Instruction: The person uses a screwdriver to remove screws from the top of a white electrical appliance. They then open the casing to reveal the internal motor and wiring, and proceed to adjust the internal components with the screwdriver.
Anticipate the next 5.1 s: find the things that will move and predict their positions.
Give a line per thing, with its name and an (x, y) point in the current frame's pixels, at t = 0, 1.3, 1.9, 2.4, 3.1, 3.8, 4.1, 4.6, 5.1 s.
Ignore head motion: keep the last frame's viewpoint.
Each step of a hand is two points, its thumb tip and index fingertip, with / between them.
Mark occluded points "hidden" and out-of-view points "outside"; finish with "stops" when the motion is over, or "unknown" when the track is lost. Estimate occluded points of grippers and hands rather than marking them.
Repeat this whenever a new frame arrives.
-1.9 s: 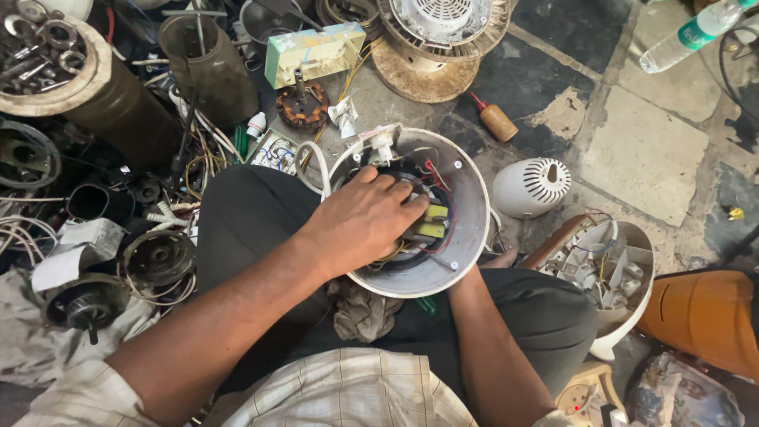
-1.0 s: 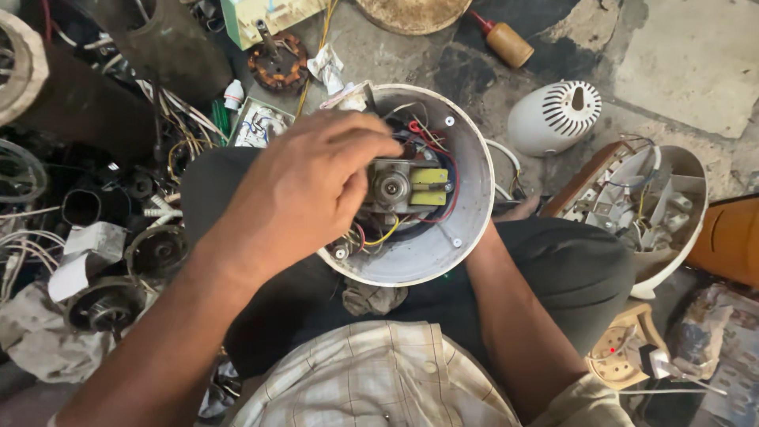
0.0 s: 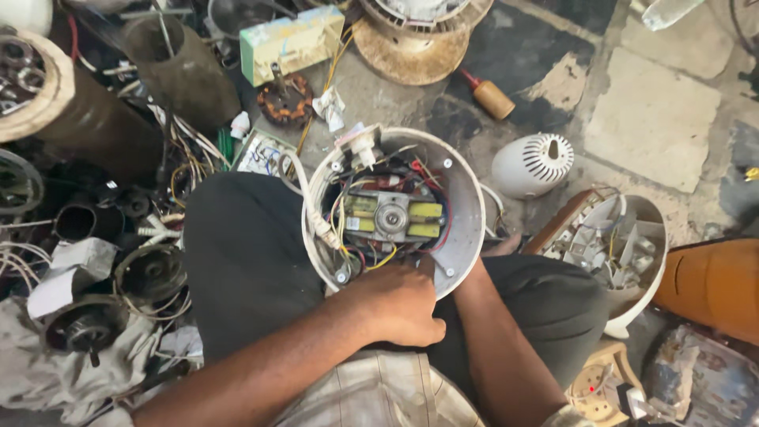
white round appliance housing with motor: (394, 213) (406, 193) (421, 205) (447, 214) (422, 211) stops
green-handled screwdriver: hidden hidden hidden (599, 300) (457, 264) (426, 265) (424, 267) (420, 271) (400, 270)
left hand: (431, 324)/(411, 282) (431, 125)/(414, 112) (443, 142)/(432, 129) (468, 148)/(466, 150) (464, 156)/(444, 146) (464, 156)/(442, 146) (461, 156)/(443, 145) (464, 157)/(446, 145) (456, 154)/(439, 141)

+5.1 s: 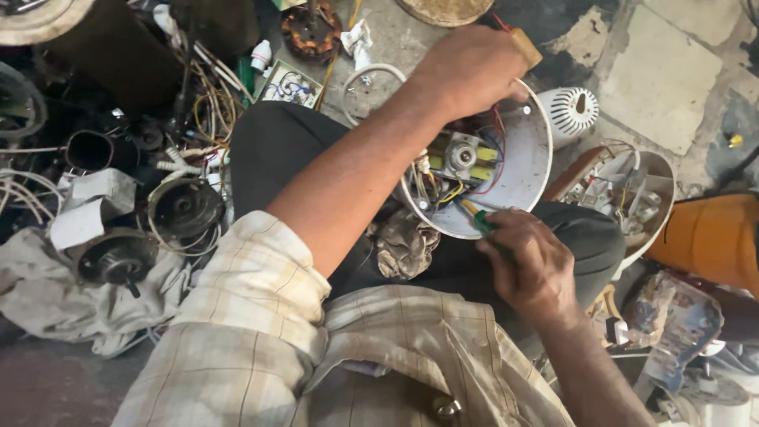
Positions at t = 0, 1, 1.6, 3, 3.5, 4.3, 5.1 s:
green-handled screwdriver: (483, 221) (536, 172) (538, 193) (525, 198) (526, 186) (492, 199) (516, 201)
right hand: (481, 240)/(499, 235) (522, 177)/(544, 160) (544, 196)/(567, 187) (527, 201)/(549, 192) (526, 176)/(543, 170) (508, 196)/(526, 188) (509, 202)/(524, 189)

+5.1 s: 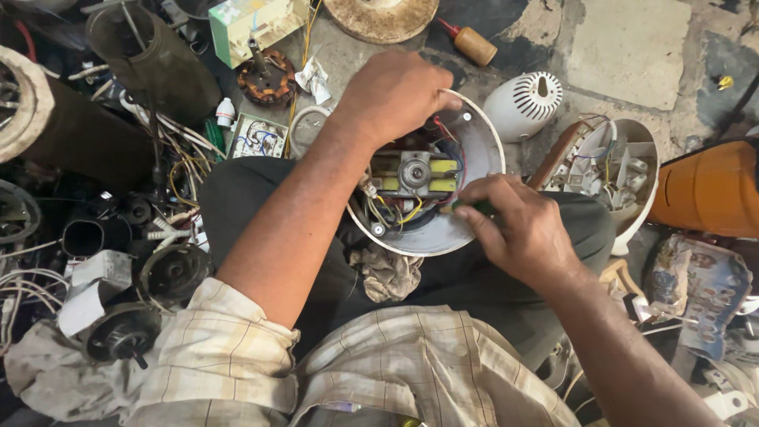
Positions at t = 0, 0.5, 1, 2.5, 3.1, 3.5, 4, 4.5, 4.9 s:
green-handled screwdriver: (465, 208) (461, 209) (471, 216) (469, 221) (459, 222) (459, 223) (446, 213) (465, 218) (459, 219)
right hand: (459, 210)/(469, 195) (464, 212)/(475, 195) (474, 226)/(484, 212) (473, 232)/(488, 222) (465, 231)/(476, 219) (465, 238)/(480, 228) (449, 209)/(461, 193) (470, 220)/(484, 205) (465, 218)/(478, 205)

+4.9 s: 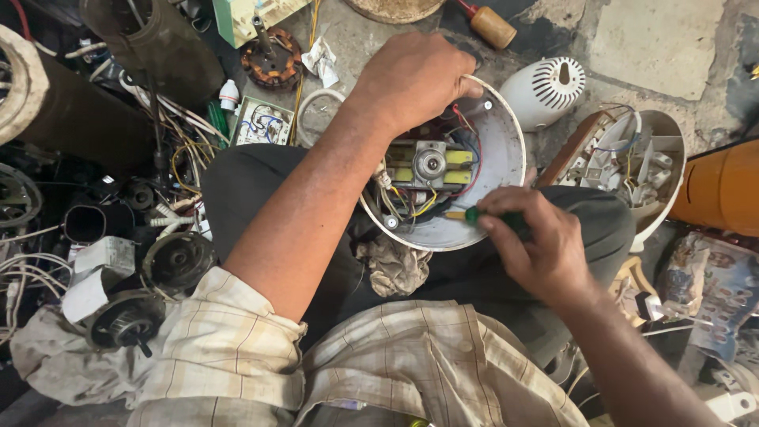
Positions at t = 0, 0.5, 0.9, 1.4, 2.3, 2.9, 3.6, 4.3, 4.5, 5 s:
left hand: (480, 93)/(458, 83) (480, 98)/(458, 85) (481, 97)/(463, 86) (481, 99)/(460, 88) (483, 100)/(464, 88) (485, 100)/(467, 87) (488, 98)/(469, 88) (489, 100)/(469, 90) (486, 100)/(470, 88) (488, 98)/(473, 84)
right hand: (482, 216)/(496, 203) (475, 238)/(493, 234) (479, 236)/(497, 231) (481, 218)/(494, 201) (476, 237)/(492, 229) (478, 235)/(494, 230) (483, 234)/(499, 234) (475, 246)/(500, 234) stops

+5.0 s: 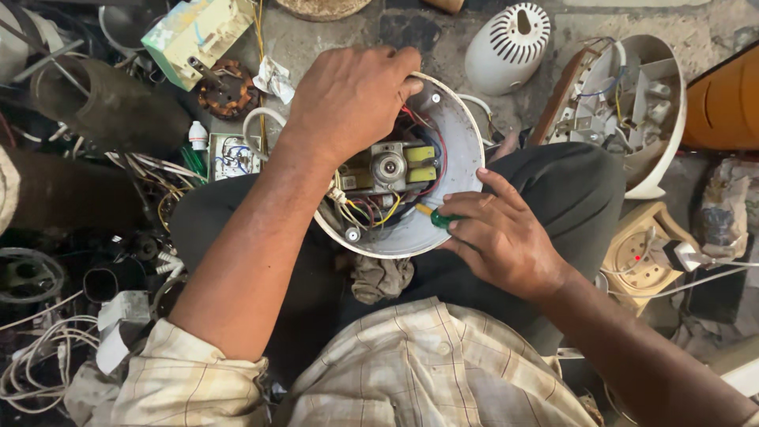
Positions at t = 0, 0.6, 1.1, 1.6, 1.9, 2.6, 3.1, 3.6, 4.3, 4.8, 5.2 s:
left hand: (417, 88)/(399, 78) (401, 197)/(412, 56) (403, 182)/(415, 59) (403, 180)/(415, 56) (400, 177)/(414, 56) (402, 185)/(414, 59) stops
right hand: (444, 242)/(459, 231) (441, 240)/(458, 224) (446, 240)/(462, 222) (447, 239)/(466, 215) stops

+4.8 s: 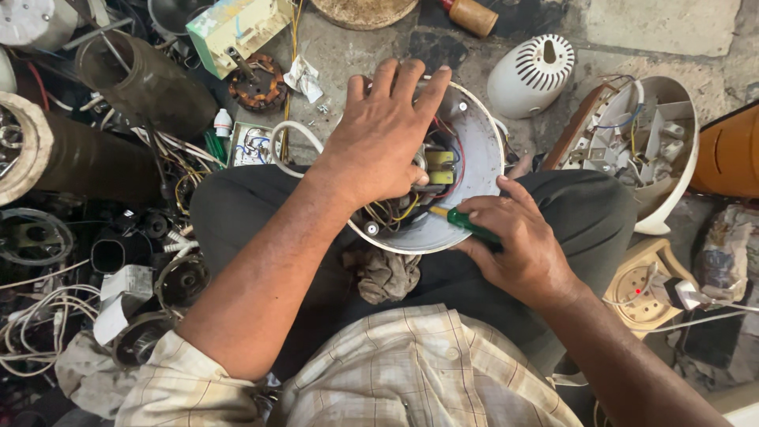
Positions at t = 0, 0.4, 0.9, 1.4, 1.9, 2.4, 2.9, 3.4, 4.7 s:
right hand: (455, 246)/(480, 217) (455, 247)/(478, 220) (458, 246)/(480, 220) (465, 241)/(478, 223) (467, 232)/(483, 214) (465, 232)/(483, 214) (452, 222)/(466, 201) (455, 224)/(469, 206) (457, 222)/(474, 204)

